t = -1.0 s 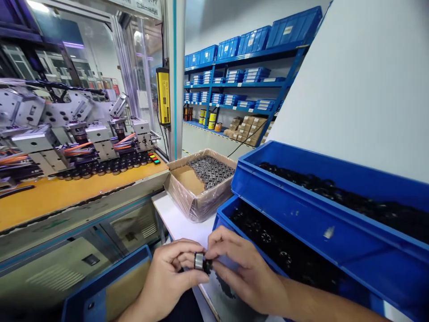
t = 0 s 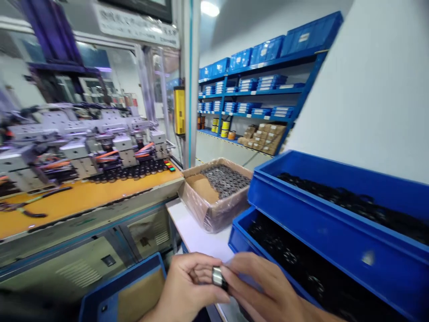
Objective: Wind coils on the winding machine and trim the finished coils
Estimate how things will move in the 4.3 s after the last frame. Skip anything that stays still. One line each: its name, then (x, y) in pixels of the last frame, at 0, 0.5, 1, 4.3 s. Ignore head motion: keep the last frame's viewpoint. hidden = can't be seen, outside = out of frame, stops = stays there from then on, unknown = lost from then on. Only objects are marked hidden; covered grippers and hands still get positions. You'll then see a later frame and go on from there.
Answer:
metal stator core with black plastic insert: (219, 277) (220, 276) (220, 275) (184, 230)

